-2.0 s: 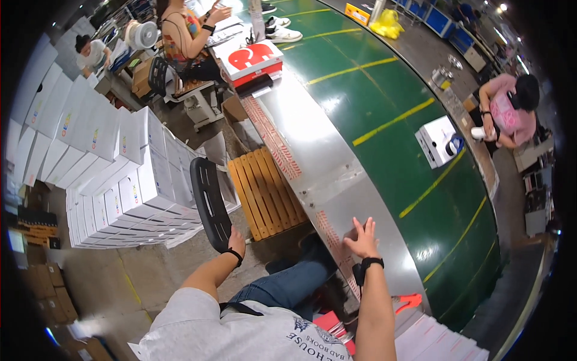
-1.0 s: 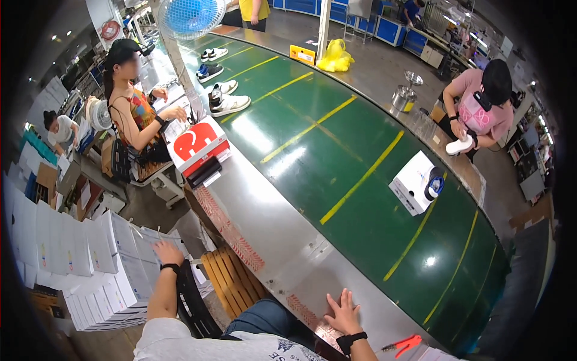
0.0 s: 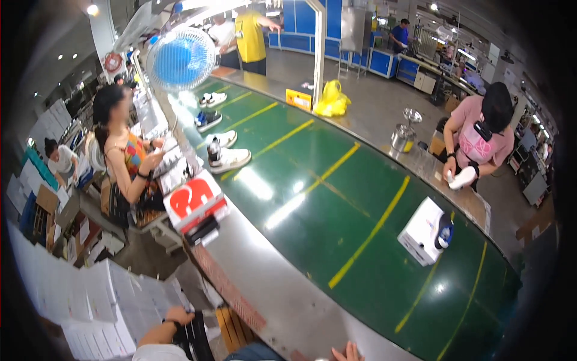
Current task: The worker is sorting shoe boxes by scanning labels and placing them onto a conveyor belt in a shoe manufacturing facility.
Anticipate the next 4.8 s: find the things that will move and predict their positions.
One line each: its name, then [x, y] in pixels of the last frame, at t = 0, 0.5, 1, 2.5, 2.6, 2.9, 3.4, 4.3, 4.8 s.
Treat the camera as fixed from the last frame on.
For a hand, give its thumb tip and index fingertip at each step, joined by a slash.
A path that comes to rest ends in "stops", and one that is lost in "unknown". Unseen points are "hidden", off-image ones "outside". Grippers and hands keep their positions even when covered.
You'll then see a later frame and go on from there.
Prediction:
left hand: [194, 316]/[182, 314] [187, 300]/[176, 299] [193, 314]/[183, 313] [200, 315]/[187, 304] [200, 315]/[187, 304] [198, 314]/[186, 304] [231, 318]/[224, 315] [326, 314]/[331, 311] [326, 314]/[329, 312]
right hand: outside/[337, 351] outside/[334, 350] outside/[332, 348] [332, 316]/[347, 306] stops

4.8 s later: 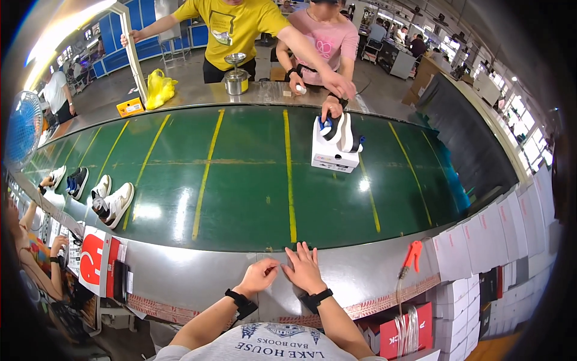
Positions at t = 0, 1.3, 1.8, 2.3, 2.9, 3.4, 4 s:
left hand: [277, 269]/[277, 265] [277, 271]/[278, 268] [277, 268]/[279, 265] [276, 270]/[278, 266] [275, 269]/[276, 265] [276, 269]/[277, 266] [192, 228]/[192, 224]

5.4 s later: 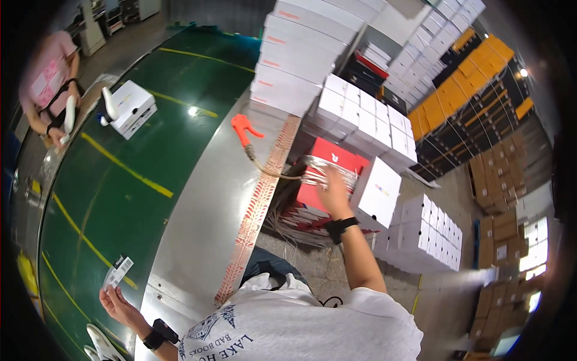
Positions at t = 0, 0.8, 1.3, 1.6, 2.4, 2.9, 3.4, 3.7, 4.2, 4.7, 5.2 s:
barcode label sticker: [119, 272] [142, 246] [111, 286] [97, 333] [91, 288] [106, 291] [107, 287] [107, 284] [109, 277] [101, 282] [103, 262]
white GEOX shoe box: [379, 191] [383, 190] [135, 188] [84, 297] [82, 310] [85, 305] [85, 297] [87, 292] [86, 281] [84, 272] [85, 263]
left hand: [109, 292]/[105, 288] [130, 257]/[128, 256] [106, 306]/[102, 305] [95, 351]/[91, 349] [86, 307]/[84, 305] [106, 313]/[101, 312] [109, 309]/[104, 307] [109, 307]/[104, 305] [108, 301]/[103, 301] [126, 273]/[109, 254] [126, 289]/[96, 279]
right hand: [319, 186]/[324, 174] [389, 197]/[403, 194] [216, 167]/[206, 135] [104, 272]/[91, 247] [97, 275]/[99, 262] [109, 276]/[108, 262] [110, 271]/[110, 257] [111, 266]/[110, 252] [112, 260]/[111, 246] [88, 233]/[82, 228] [87, 234]/[73, 217]

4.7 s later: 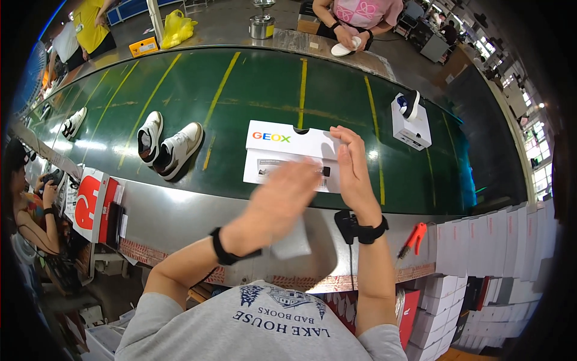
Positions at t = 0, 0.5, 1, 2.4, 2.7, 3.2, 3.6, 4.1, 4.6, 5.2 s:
barcode label sticker: [275, 168] [297, 166] [316, 178] hidden hidden hidden hidden hidden hidden hidden
white GEOX shoe box: [293, 153] [293, 147] [301, 160] [260, 111] [260, 111] [269, 113] [284, 103] [290, 104] stops
pair of white and brown sneakers: [169, 146] [169, 146] [172, 145] [239, 76] [268, 94] [284, 91] stops
left hand: [303, 202]/[318, 179] [265, 191]/[268, 156] [173, 177]/[168, 165] [247, 114]/[236, 101] [273, 127]/[264, 112] [256, 137]/[232, 102] [278, 126]/[249, 103] [274, 165]/[253, 143] [340, 231]/[348, 215] [397, 335]/[404, 331]
right hand: [335, 151]/[332, 138] [321, 142]/[332, 120] [331, 162]/[340, 134] [332, 230]/[331, 230] [328, 230]/[327, 230] [329, 227]/[327, 227] [331, 226]/[331, 227] [331, 228]/[330, 228] [351, 268]/[350, 262] outside

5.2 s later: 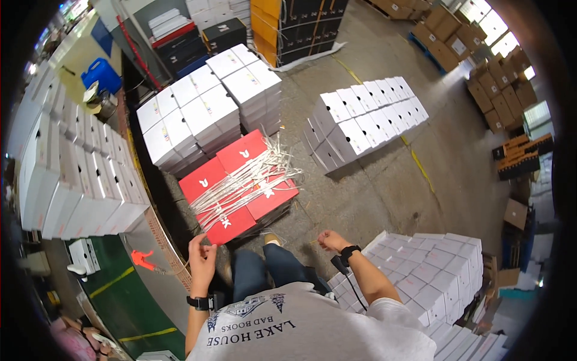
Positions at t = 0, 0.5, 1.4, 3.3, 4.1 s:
bundle of white GEOX shoe boxes: [370, 116] [370, 116] [374, 113] [223, 128] [211, 155]
white GEOX shoe box: hidden hidden [407, 88] [98, 108] [93, 202]
white tying string: hidden hidden hidden [62, 66] [28, 193]
left hand: [214, 247]/[207, 236] [284, 153]/[287, 155] [337, 100]/[344, 115] [206, 234]/[177, 219] [164, 272]/[126, 251]
right hand: [316, 240]/[318, 240] [341, 194]/[338, 195] [323, 145]/[322, 143] unknown

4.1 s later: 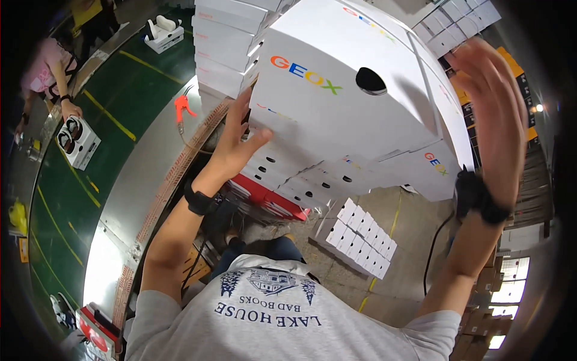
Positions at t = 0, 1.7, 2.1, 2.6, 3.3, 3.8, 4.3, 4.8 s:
white GEOX shoe box: [329, 68] [110, 227] [112, 245] [111, 242] [114, 229] [112, 235] stops
white tying string: [426, 77] [354, 10] [462, 86] [249, 228] [244, 202] hidden hidden hidden
left hand: [277, 135]/[255, 93] [102, 263]/[107, 258] [124, 258]/[131, 263] [124, 255]/[128, 262] [116, 262]/[121, 259] [143, 279]/[148, 274] [141, 276]/[146, 271] [139, 283]/[133, 282]
right hand: [505, 89]/[475, 71] [485, 120]/[480, 104] [504, 203]/[499, 177] [332, 274]/[335, 269] [265, 215]/[265, 213] [228, 175]/[221, 168] [221, 166]/[216, 157] [214, 182]/[209, 174]

